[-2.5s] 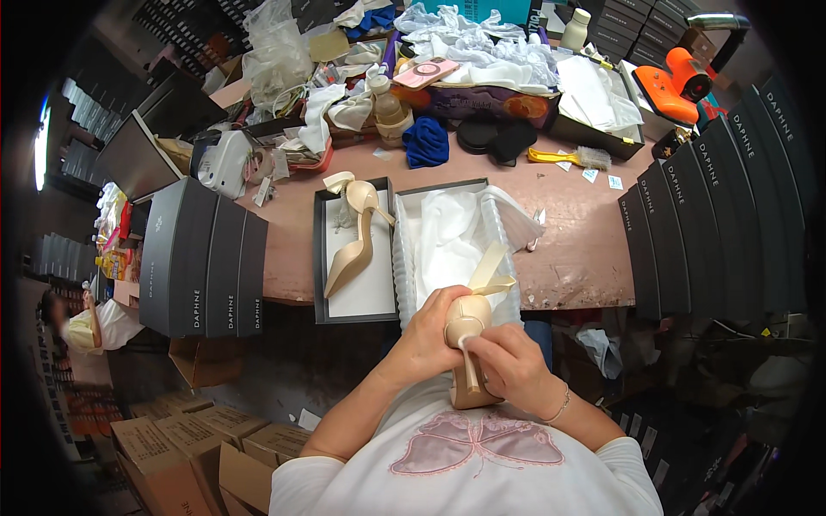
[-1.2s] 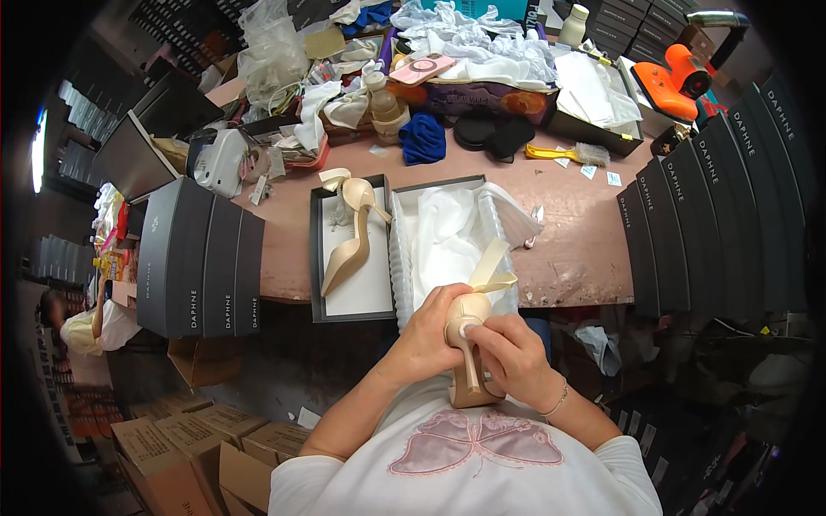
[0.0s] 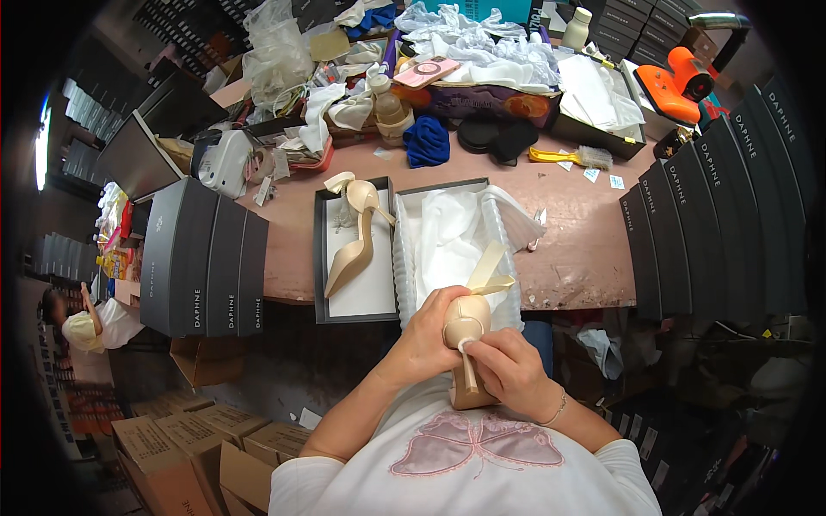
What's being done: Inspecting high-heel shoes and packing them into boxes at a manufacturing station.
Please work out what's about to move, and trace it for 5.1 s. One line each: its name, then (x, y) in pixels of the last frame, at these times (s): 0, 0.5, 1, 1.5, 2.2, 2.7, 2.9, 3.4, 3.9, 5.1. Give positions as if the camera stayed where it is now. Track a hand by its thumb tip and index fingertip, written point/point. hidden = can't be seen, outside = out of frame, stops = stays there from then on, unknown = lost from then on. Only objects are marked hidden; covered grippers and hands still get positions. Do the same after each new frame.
small white wiping cloth: (466, 346) (473, 339) (494, 339) (473, 338) (484, 330) (491, 325) (468, 329) (464, 334) (469, 338) (468, 342)
left hand: (467, 350)/(467, 293) (469, 348)/(469, 292) (484, 352)/(470, 292) (475, 352)/(471, 294) (477, 355)/(469, 294) (482, 355)/(467, 293) (473, 351)/(465, 292) (468, 350)/(466, 294) (467, 352)/(464, 294) (473, 348)/(466, 293)
right hand: (478, 356)/(469, 340) (482, 352)/(474, 335) (500, 350)/(496, 338) (479, 340)/(481, 330) (474, 345)/(476, 336) (495, 329)/(498, 321) (478, 337)/(478, 325) (478, 349)/(471, 333) stops

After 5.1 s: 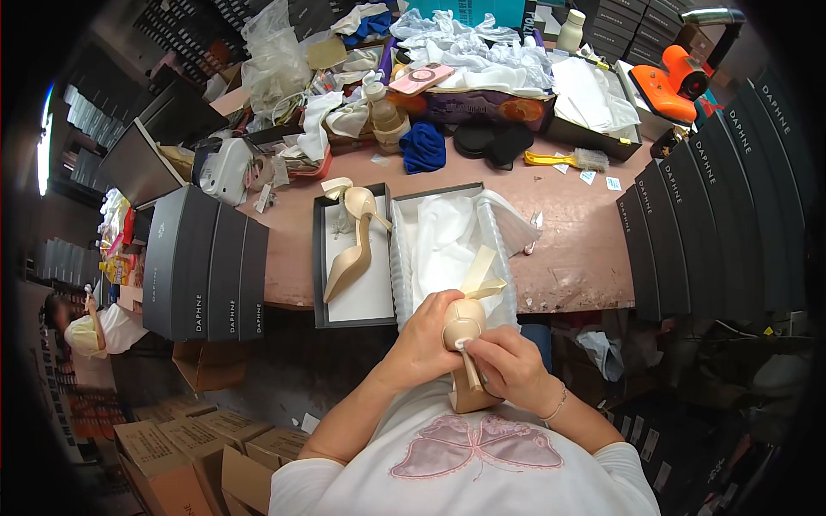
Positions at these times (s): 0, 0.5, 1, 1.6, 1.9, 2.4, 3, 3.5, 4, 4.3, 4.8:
small white wiping cloth: (463, 344) (470, 329) (461, 346) (457, 347) (474, 348) (480, 336) (466, 341) (460, 332) (466, 344) (467, 345) (460, 333)
right hand: (477, 354)/(469, 340) (481, 346)/(475, 333) (476, 351)/(469, 339) (473, 354)/(461, 341) (491, 348)/(485, 340) (488, 347)/(487, 336) (478, 359)/(468, 338) stops

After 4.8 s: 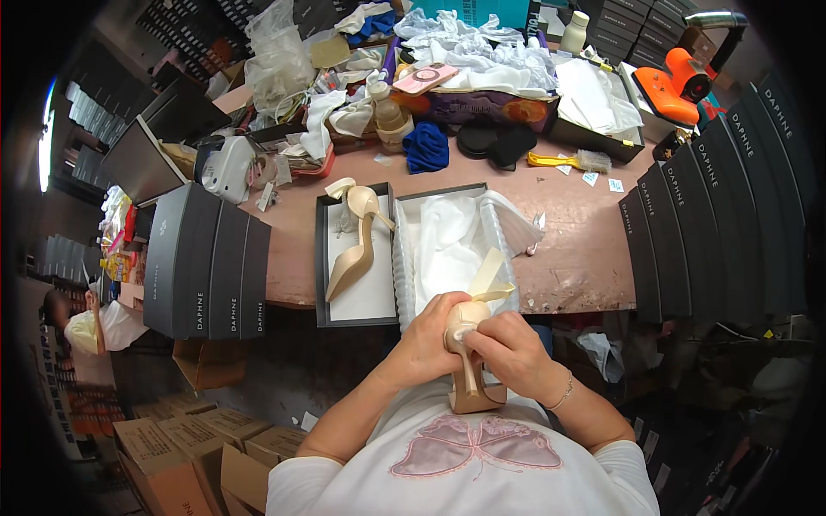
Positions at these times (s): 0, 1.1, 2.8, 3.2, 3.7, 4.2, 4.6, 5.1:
small white wiping cloth: (463, 334) (465, 343) (489, 339) (468, 319) (460, 318) (465, 320) (464, 337) (463, 327)
right hand: (480, 357)/(468, 339) (479, 360)/(470, 346) (498, 351)/(495, 338) (484, 349)/(470, 326) (476, 347)/(461, 322) (479, 351)/(465, 326) (483, 360)/(464, 337) (479, 357)/(462, 332)

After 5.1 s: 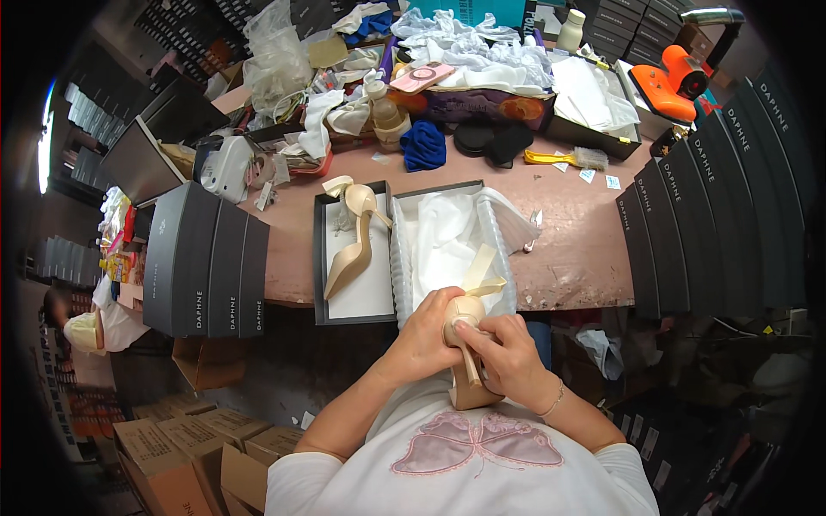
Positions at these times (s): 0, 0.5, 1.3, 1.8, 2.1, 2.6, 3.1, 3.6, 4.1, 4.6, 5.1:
beige satin high-heel shoe: (466, 342) (461, 341) (459, 340) (469, 355) (475, 372) (461, 351) (462, 334) (459, 336) (459, 336) (458, 335) (440, 306)
small white wiping cloth: (461, 324) (461, 333) (464, 331) (508, 371) (521, 394) (457, 347) (458, 335) (452, 343) (454, 326) (454, 316) (502, 184)
left hand: (466, 350)/(460, 295) (464, 348)/(457, 295) (464, 349)/(453, 294) (487, 375)/(473, 302) (494, 389)/(481, 317) (458, 357)/(460, 304) (467, 345)/(460, 289) (459, 345)/(458, 290) (463, 349)/(458, 292) (462, 344)/(456, 289) (456, 315)/(433, 256)
right hand: (477, 353)/(459, 328) (475, 356)/(459, 331) (478, 355)/(460, 331) (528, 367)/(515, 354) (531, 385)/(520, 375) (466, 368)/(449, 354) (466, 351)/(453, 332) (464, 354)/(452, 337) (462, 350)/(450, 331) (464, 341)/(452, 325) (486, 138)/(483, 134)

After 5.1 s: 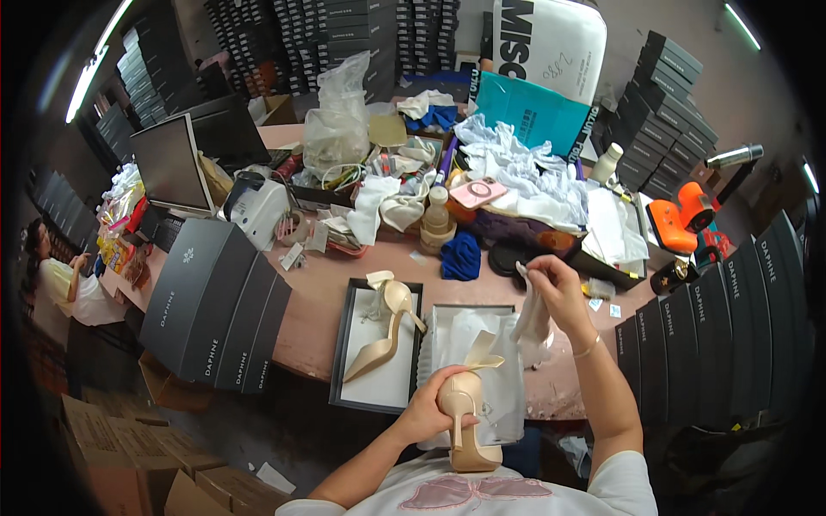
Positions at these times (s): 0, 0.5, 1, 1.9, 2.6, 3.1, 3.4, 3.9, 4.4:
beige satin high-heel shoe: (463, 412) (452, 350) (480, 390) (437, 414) (441, 397) (434, 416) (458, 449) (548, 384) (564, 443)
small white wiping cloth: (532, 313) (505, 218) stops
white fabric shoe dust bag: (467, 348) (467, 348) (467, 348) (467, 348) (467, 348) (467, 348) (467, 348) (458, 370) (501, 340)
left hand: (477, 421)/(463, 367) (475, 364)/(445, 305) (497, 401)/(478, 342) (446, 423)/(431, 371) (441, 428)/(444, 406) (422, 454)/(431, 433) (446, 456)/(459, 444) (461, 320)/(455, 318) (508, 328)/(490, 333)
right hand: (531, 274)/(529, 269) (510, 268)/(510, 244) (478, 451)/(480, 403) (444, 464)/(449, 423) (438, 458)/(442, 412) (514, 450)/(513, 392) (499, 461)/(470, 435) (532, 442)/(543, 421) (627, 463)/(592, 450)

